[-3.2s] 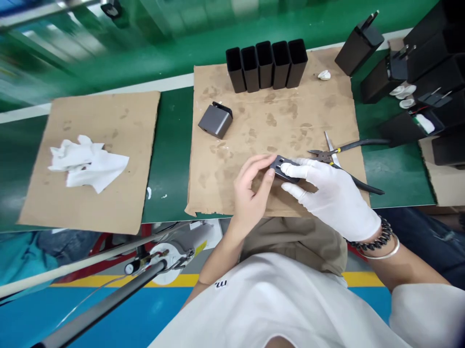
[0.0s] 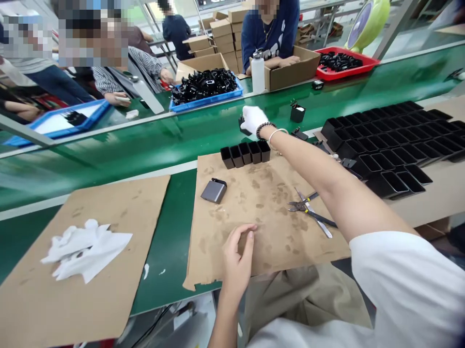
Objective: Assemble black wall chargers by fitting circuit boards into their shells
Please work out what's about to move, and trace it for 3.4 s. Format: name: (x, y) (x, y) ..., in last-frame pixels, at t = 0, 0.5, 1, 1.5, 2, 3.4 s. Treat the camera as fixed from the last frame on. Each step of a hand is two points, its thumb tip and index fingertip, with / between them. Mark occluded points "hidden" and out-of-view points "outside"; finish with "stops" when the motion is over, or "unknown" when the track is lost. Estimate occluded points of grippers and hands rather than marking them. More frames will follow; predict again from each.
black wall charger: (244, 125) (225, 148) stops
black wall charger shell: (300, 136) (300, 136) (273, 193) (273, 252) (270, 238) (286, 220)
left hand: (251, 231)/(254, 229) (252, 233)/(257, 230) (266, 237)/(246, 214) (293, 269)/(270, 235) (282, 243)/(266, 225) (257, 251)/(251, 233)
right hand: (237, 124)/(242, 120) (277, 123)/(283, 122) (277, 194)/(263, 178) (282, 257)/(268, 234) (277, 234)/(274, 230) (294, 210)/(281, 210)

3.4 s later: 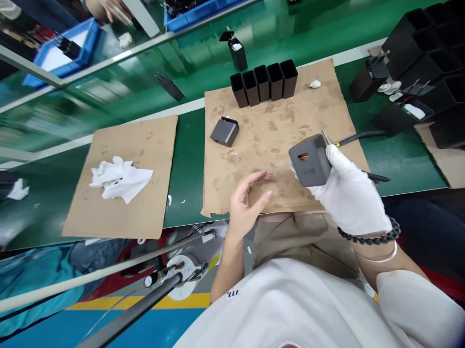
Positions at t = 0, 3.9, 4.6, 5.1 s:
black wall charger shell: (310, 160) (266, 159) (282, 138) (291, 126)
yellow and black pliers: (349, 145) (356, 144) (334, 133) (347, 149)
green circuit board with plug cap: hidden (316, 129) (300, 118) (301, 122)
left hand: (271, 190)/(265, 174) (291, 173)/(266, 147) (304, 136)/(319, 95) (322, 124)/(333, 91)
right hand: (325, 146)/(306, 147) (371, 144)/(356, 149) (338, 128)/(324, 140) (358, 155)/(366, 129)

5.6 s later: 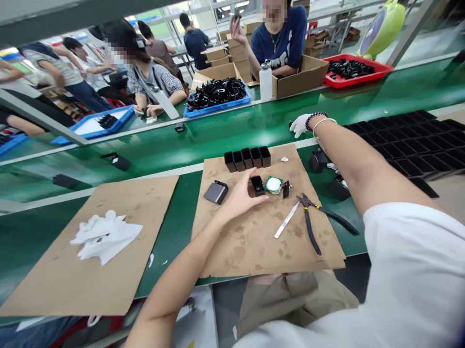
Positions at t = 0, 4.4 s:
black wall charger shell: (256, 186) (254, 269)
left hand: (268, 196)/(258, 171) (275, 288)/(276, 247)

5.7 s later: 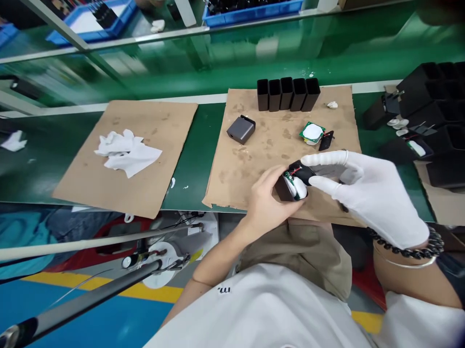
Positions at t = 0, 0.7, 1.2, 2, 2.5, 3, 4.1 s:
black wall charger shell: (289, 186) (294, 180) (293, 173) (292, 171) (286, 171) (300, 168) (279, 179)
left hand: (303, 197)/(293, 169) (290, 186)/(296, 161) (292, 182)/(293, 159) (290, 186)/(286, 160) (279, 170)/(287, 159) (257, 169)/(259, 159) (251, 159)/(257, 155)
right hand: (307, 174)/(305, 157) (298, 187)/(296, 186) (297, 179)/(296, 169) (295, 180)/(293, 164) (286, 176)/(281, 173) (290, 177)/(284, 168) (279, 183)/(277, 180)

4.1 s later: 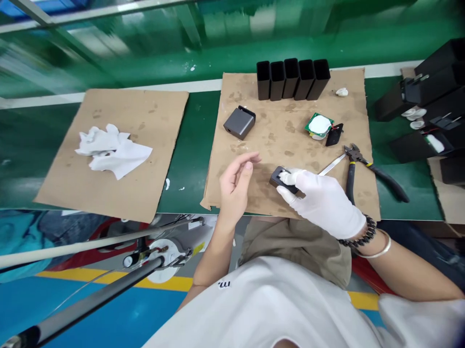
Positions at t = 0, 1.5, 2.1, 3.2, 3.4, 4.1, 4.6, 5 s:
black wall charger shell: (284, 180) (289, 184) (292, 184) (297, 189) (296, 188) (295, 188) (294, 188) (287, 186)
left hand: (254, 160)/(261, 154) (307, 204)/(293, 176) (297, 191)/(294, 177) (303, 202)/(307, 178) (306, 197)/(301, 178) (307, 198)/(299, 177) (295, 194)/(292, 175) (289, 194)/(294, 181)
right hand: (284, 184)/(281, 180) (306, 180)/(296, 179) (300, 192)/(296, 175) (302, 196)/(298, 180) (303, 196)/(299, 180) (304, 192)/(300, 185) (307, 198)/(300, 182) (290, 196)/(282, 184)

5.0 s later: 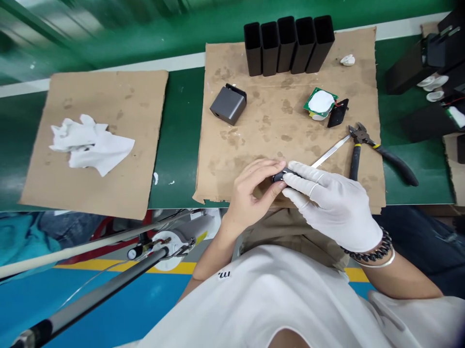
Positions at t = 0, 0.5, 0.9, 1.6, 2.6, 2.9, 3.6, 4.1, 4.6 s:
black wall charger shell: (283, 176) (287, 175) (276, 172) (281, 168) (283, 154) (293, 141) (342, 86) outside outside
left hand: (286, 184)/(292, 169) (258, 174)/(261, 151) (269, 169)/(275, 164) (267, 161)/(265, 153) (258, 156)/(259, 146) (264, 164)/(260, 155) (265, 166)/(266, 158) (269, 170)/(269, 158) (274, 172)/(281, 162)
right hand: (287, 187)/(278, 174) (291, 181)/(283, 173) (283, 180)/(272, 173) (279, 172)/(274, 168) (293, 153)/(293, 143) (309, 138)/(294, 145) (360, 71)/(329, 73) outside outside

